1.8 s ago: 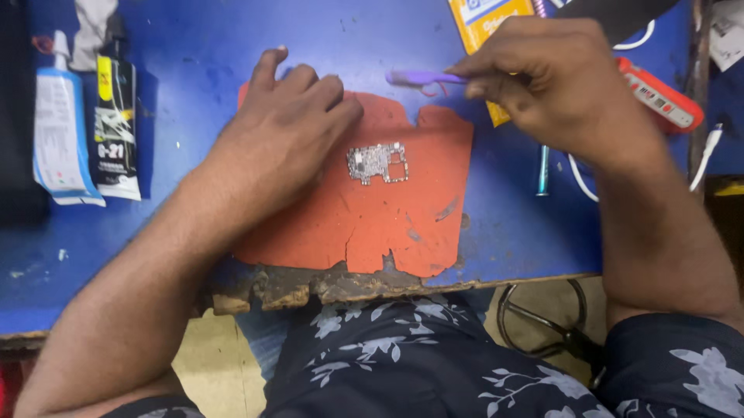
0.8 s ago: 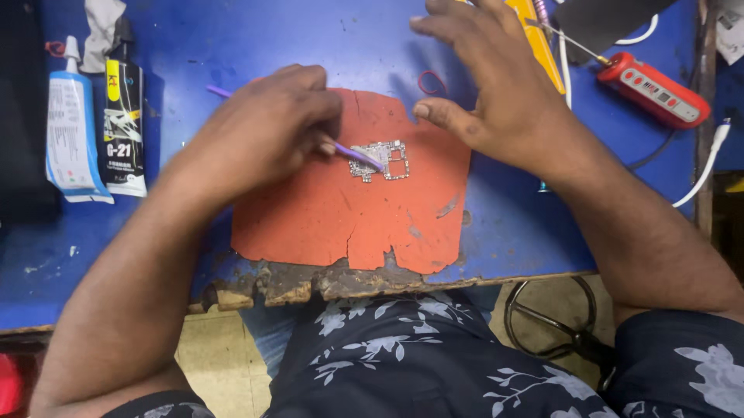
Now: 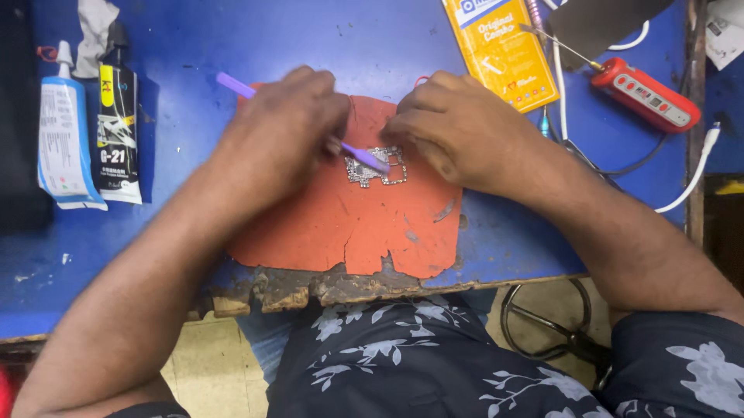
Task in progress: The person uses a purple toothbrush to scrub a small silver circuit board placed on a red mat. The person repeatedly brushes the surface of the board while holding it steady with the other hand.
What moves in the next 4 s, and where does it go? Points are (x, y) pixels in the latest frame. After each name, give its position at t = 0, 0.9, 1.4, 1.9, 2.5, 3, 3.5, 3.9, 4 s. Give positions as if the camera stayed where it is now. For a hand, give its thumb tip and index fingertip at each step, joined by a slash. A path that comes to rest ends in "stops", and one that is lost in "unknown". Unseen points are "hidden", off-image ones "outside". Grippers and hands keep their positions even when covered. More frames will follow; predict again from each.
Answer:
purple toothbrush: (305, 123) (296, 118) (316, 134) (293, 109) (309, 120) (309, 121) (313, 125) (290, 109) (319, 138)
left hand: (327, 140)/(324, 138) (326, 139)/(319, 134) (347, 140)/(338, 142) (335, 129)/(330, 122) (337, 138)/(335, 132) (330, 141)/(325, 140) (339, 140)/(339, 136) (330, 136)/(327, 132) (344, 144)/(342, 142)

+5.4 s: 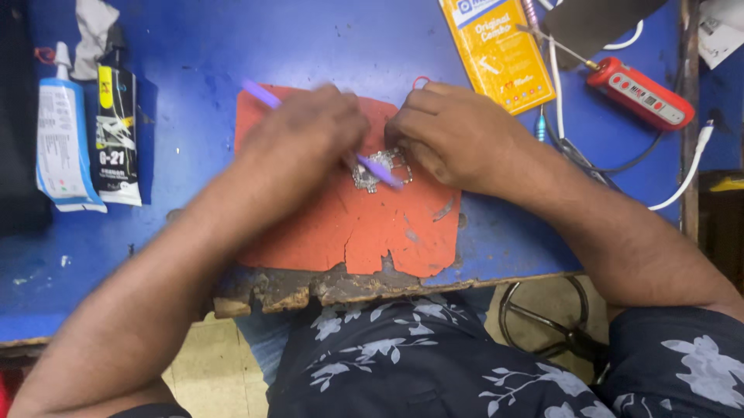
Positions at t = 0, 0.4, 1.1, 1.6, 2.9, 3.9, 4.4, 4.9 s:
purple toothbrush: (323, 135) (308, 125) (314, 120) (313, 121) (323, 133) (308, 119) (321, 142) (318, 143)

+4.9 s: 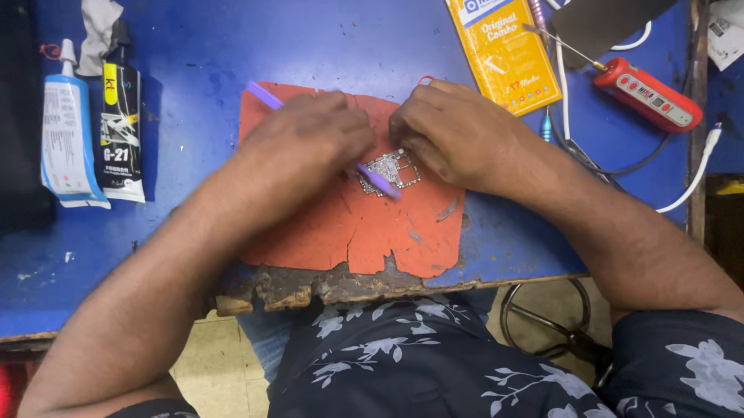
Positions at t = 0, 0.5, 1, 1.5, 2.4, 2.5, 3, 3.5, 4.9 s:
purple toothbrush: (324, 140) (313, 130) (308, 122) (331, 140) (320, 130) (314, 123) (333, 135) (315, 131) (418, 145)
left hand: (350, 150)/(348, 146) (344, 154)/(347, 152) (337, 154)/(334, 145) (354, 147)/(364, 140) (347, 146)/(346, 138) (348, 142)/(343, 137) (362, 145)/(360, 141) (348, 140)/(351, 130) (334, 139)/(375, 112)
right hand: (412, 146)/(403, 134) (414, 146)/(401, 132) (412, 146)/(403, 134) (410, 148)/(406, 137) (411, 147)/(402, 135) (411, 147)/(402, 136) (410, 144)/(406, 133) (412, 142)/(407, 124) (450, 145)/(435, 128)

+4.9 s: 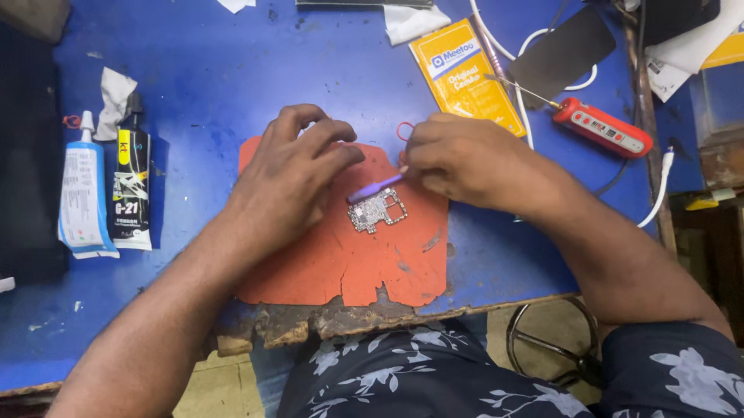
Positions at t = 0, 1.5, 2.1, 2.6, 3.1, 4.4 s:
purple toothbrush: (398, 180) (407, 191) (411, 193) (391, 204) (398, 199) (393, 203)
left hand: (320, 180)/(355, 154) (356, 235)/(369, 190) (359, 235)/(369, 194) (360, 234)/(372, 188) (356, 234)/(370, 195) (354, 235)/(370, 196)
right hand: (427, 178)/(411, 163) (432, 200)/(419, 194) (434, 203)/(422, 199) (425, 208)/(415, 200) (430, 201)/(417, 195) (428, 206)/(409, 195)

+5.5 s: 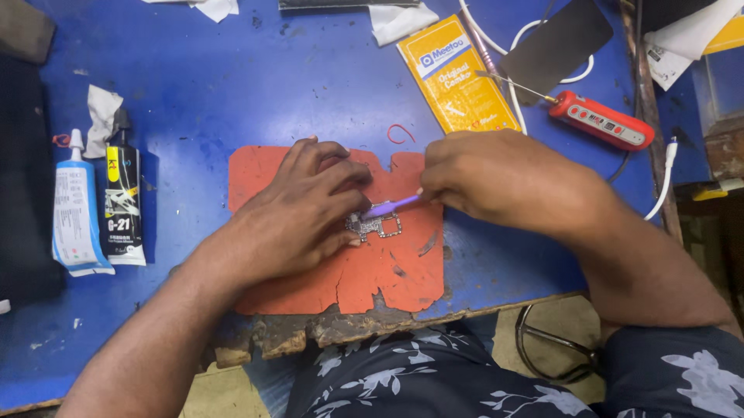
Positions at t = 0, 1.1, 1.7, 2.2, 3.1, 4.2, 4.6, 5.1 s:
purple toothbrush: (412, 201) (386, 211) (383, 209) (406, 201) (404, 202) (385, 210) (402, 205) (379, 212)
right hand: (435, 206)/(421, 201) (430, 213)/(414, 207) (433, 212)/(418, 207) (426, 206)/(417, 199) (423, 208)/(417, 203) (420, 218)/(407, 208) (427, 210)/(422, 206) (418, 219)/(400, 218)

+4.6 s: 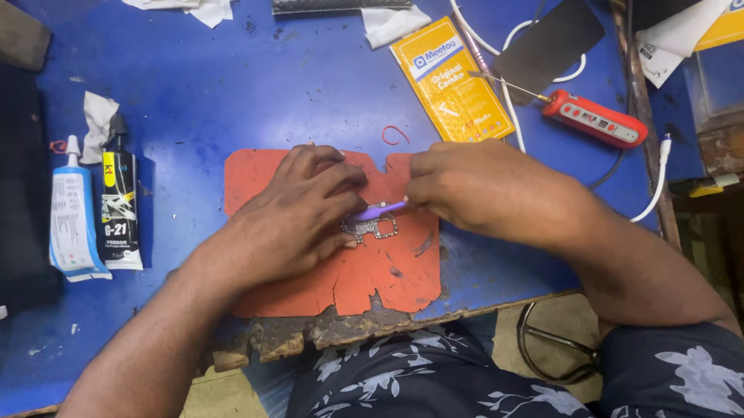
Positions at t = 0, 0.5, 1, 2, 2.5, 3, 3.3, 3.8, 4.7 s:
purple toothbrush: (399, 206) (375, 213) (392, 205) (375, 212) (395, 203) (375, 214) (373, 215) (388, 206) (386, 206)
right hand: (424, 210)/(419, 207) (415, 219)/(397, 219) (420, 211)/(407, 207) (411, 223)/(397, 215) (421, 212)/(410, 207) (420, 220)/(401, 214) (412, 216)/(393, 216) (418, 216)/(399, 207) (416, 218)/(396, 209)

